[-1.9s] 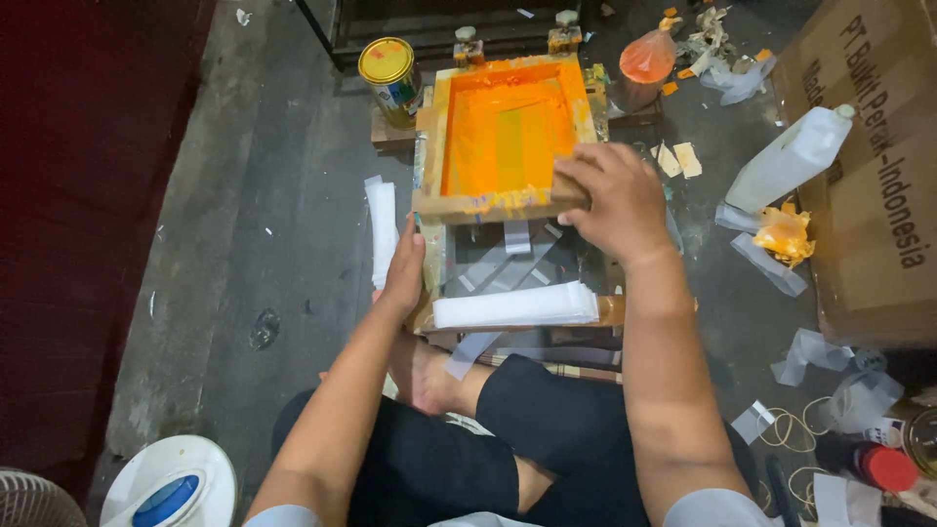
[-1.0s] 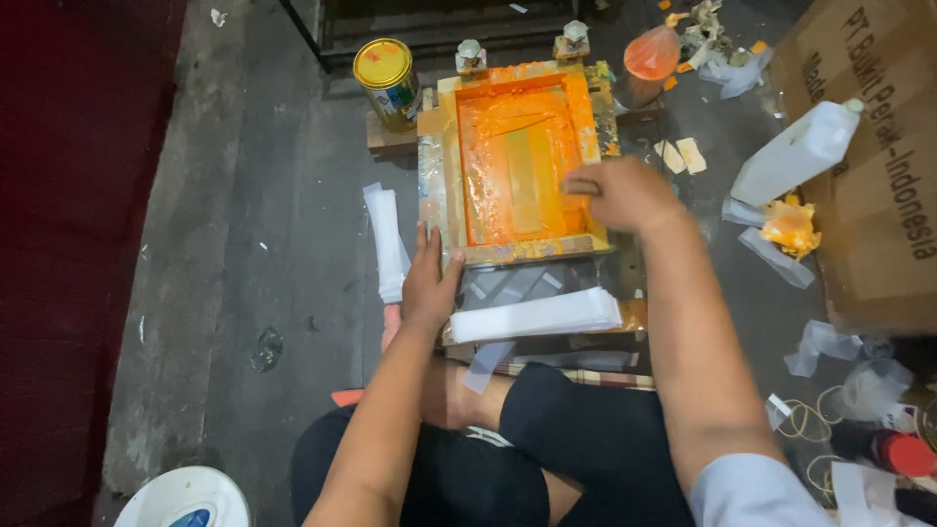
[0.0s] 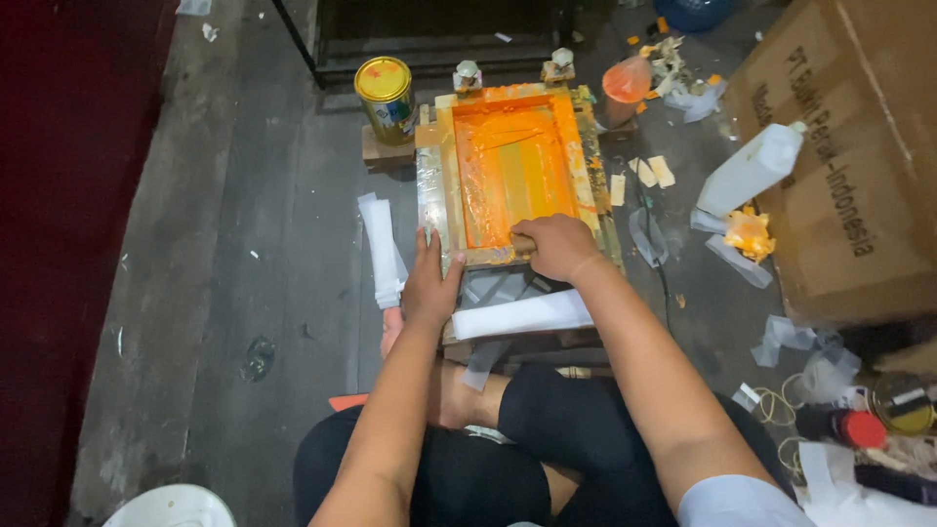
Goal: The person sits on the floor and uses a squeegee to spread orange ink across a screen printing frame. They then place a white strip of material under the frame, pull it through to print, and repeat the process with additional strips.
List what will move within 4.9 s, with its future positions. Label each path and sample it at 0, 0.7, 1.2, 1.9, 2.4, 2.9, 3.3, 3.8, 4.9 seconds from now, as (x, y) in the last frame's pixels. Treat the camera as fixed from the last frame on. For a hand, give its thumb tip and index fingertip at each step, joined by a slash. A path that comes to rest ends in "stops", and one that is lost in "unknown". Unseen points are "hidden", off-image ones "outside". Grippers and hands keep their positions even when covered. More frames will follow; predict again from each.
small wooden squeegee: (529, 243) (529, 241) (513, 178) (527, 235) (520, 171) (523, 211) (522, 201) (514, 190) (516, 229)
right hand: (541, 253)/(516, 232) (539, 251)/(519, 231) (525, 193)/(502, 168) (539, 246)/(514, 234) (536, 193)/(512, 159) (539, 226)/(513, 209) (540, 207)/(511, 192) (522, 198)/(500, 180) (536, 230)/(505, 228)

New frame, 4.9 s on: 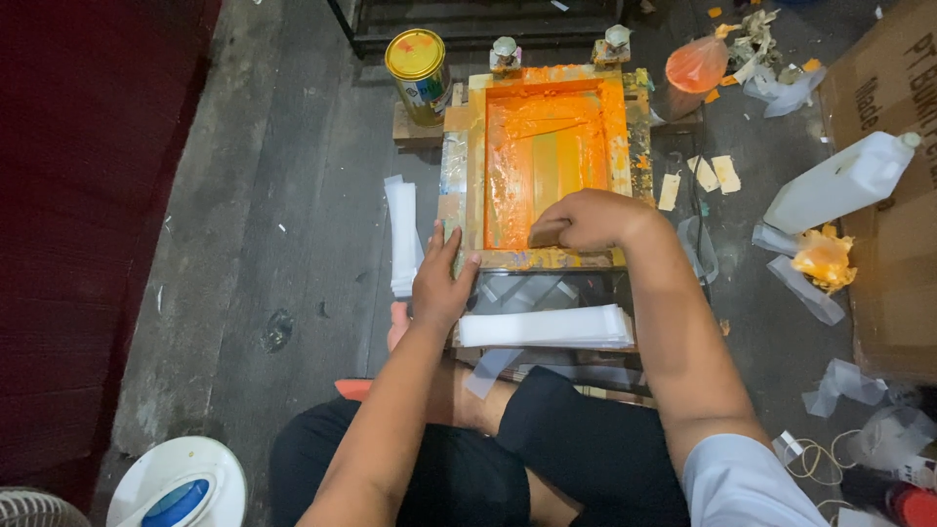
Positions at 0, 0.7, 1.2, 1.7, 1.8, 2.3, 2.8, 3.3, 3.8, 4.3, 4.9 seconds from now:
small wooden squeegee: (550, 234) (547, 186) (546, 190) (547, 243) (546, 243) (544, 160) (547, 187) (547, 209) (545, 235) (546, 176) (547, 190)
right hand: (572, 239)/(538, 231) (560, 194)/(537, 174) (554, 204)/(535, 178) (565, 254)/(544, 243) (564, 255)/(541, 241) (566, 176)/(540, 148) (557, 198)/(540, 176) (554, 217)/(539, 203) (554, 247)/(543, 242) (561, 185)/(539, 166) (557, 197)/(539, 179)

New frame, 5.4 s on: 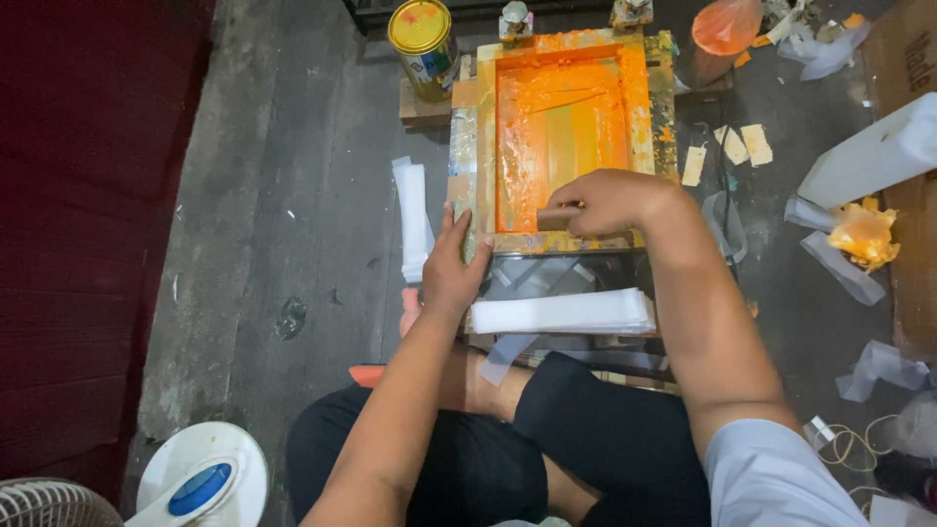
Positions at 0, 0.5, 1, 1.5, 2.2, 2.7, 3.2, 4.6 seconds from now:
small wooden squeegee: (561, 218) (554, 184) (561, 165) (562, 200) (566, 224) (567, 151) (570, 189) (561, 151)
right hand: (580, 228)/(556, 215) (567, 192)/(544, 182) (569, 176)/(549, 148) (577, 217)/(551, 186) (582, 234)/(559, 217) (568, 176)/(556, 133) (580, 208)/(562, 170) (569, 176)/(562, 163)

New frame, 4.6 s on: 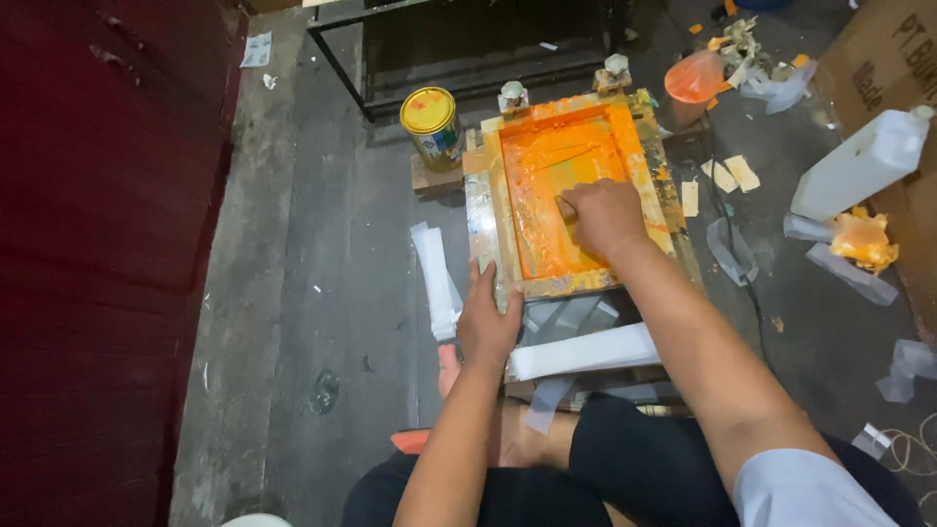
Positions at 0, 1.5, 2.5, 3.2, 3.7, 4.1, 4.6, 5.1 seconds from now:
small wooden squeegee: (571, 208) (588, 258) (568, 201) (584, 247) (577, 230) (578, 265) (564, 204) (575, 271)
right hand: (582, 229)/(573, 218) (595, 270)/(580, 252) (586, 213)/(561, 206) (608, 259)/(572, 250) (593, 239)/(568, 228) (597, 276)/(572, 270) (580, 207)/(551, 192) (586, 285)/(568, 263)

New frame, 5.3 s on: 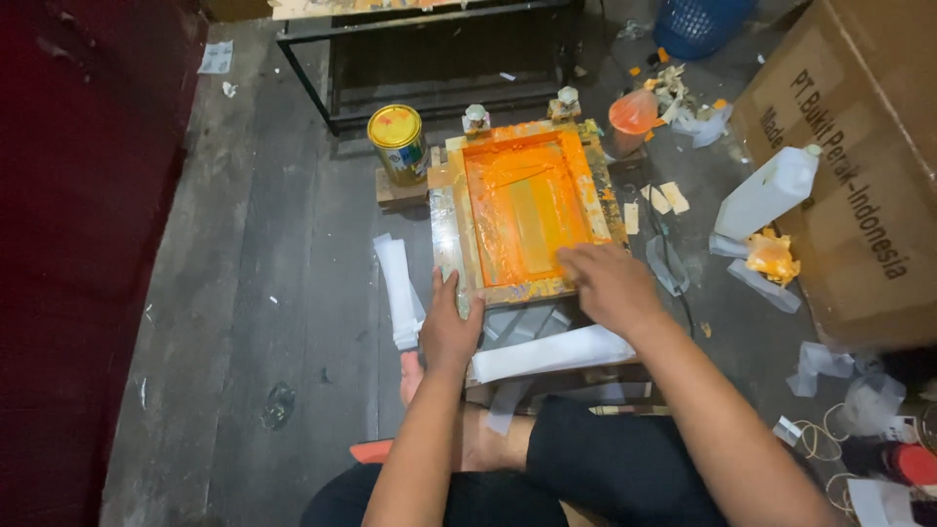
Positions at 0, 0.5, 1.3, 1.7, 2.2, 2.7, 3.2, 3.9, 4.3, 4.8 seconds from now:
wooden screen printing frame with orange ink: (527, 211) (527, 211) (533, 201) (539, 188) (541, 184) (540, 199) (553, 214) stops
small wooden squeegee: (572, 269) (617, 246) (622, 229) (637, 204) (641, 195) (622, 219) (618, 233) (633, 241) stops
translucent white strip: hidden hidden (548, 287) (548, 287) (538, 272) (540, 306) (528, 309) (564, 321) (536, 326) (557, 327)
left hand: (479, 294)/(455, 274) (480, 290)/(456, 272) (452, 293)/(453, 271) (497, 305)/(492, 290) (540, 311)/(543, 286) (509, 339)/(517, 322) (472, 339)/(468, 328) (508, 350)/(506, 336) (487, 357)/(484, 341) (475, 358)/(478, 349)
right hand: (586, 283)/(562, 257) (620, 278)/(601, 238) (604, 278)/(610, 232) (606, 248)/(628, 205) (602, 244)/(640, 191) (592, 273)/(580, 254) (582, 297)/(575, 270) (533, 323)/(533, 315) (576, 281)/(568, 276) (612, 281)/(599, 271)

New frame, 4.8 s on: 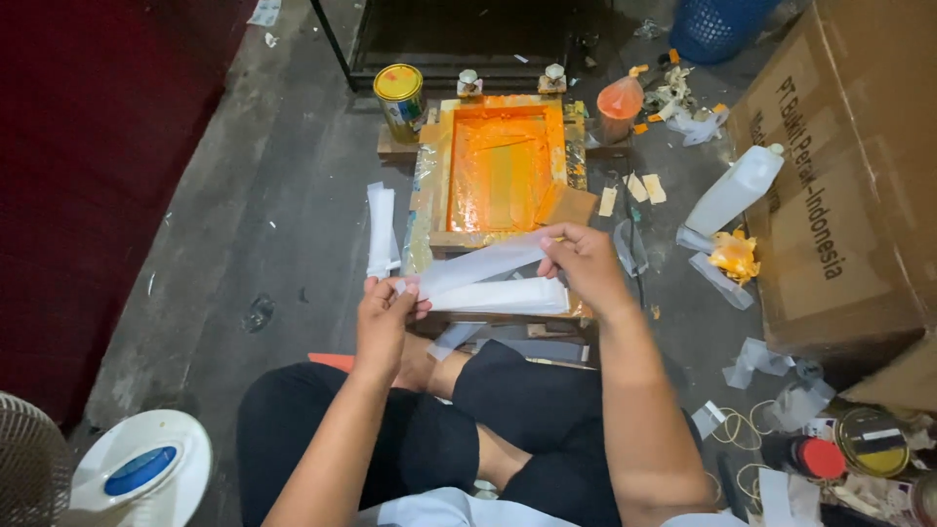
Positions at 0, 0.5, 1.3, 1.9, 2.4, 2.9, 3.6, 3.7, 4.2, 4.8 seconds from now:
translucent white strip: (480, 265) (486, 264) (484, 260) (506, 263) (511, 264) (495, 258) (493, 259) (491, 259) (490, 258) (431, 268)
left hand: (411, 288)/(416, 283) (412, 292)/(417, 284) (412, 291)/(410, 278) (428, 292)/(423, 273) (428, 296)/(426, 278) (420, 295)/(415, 279) (419, 295)/(414, 278) (418, 295)/(413, 277) (417, 286)/(411, 268) (374, 291)/(371, 272)
right hand: (544, 242)/(537, 234) (551, 247)/(542, 239) (547, 235)/(553, 221) (468, 280)/(461, 254) (477, 274)/(464, 256) (519, 245)/(509, 225) (554, 229)/(547, 212) (554, 227)/(547, 211) (563, 231)/(555, 219) (501, 256)/(499, 243)

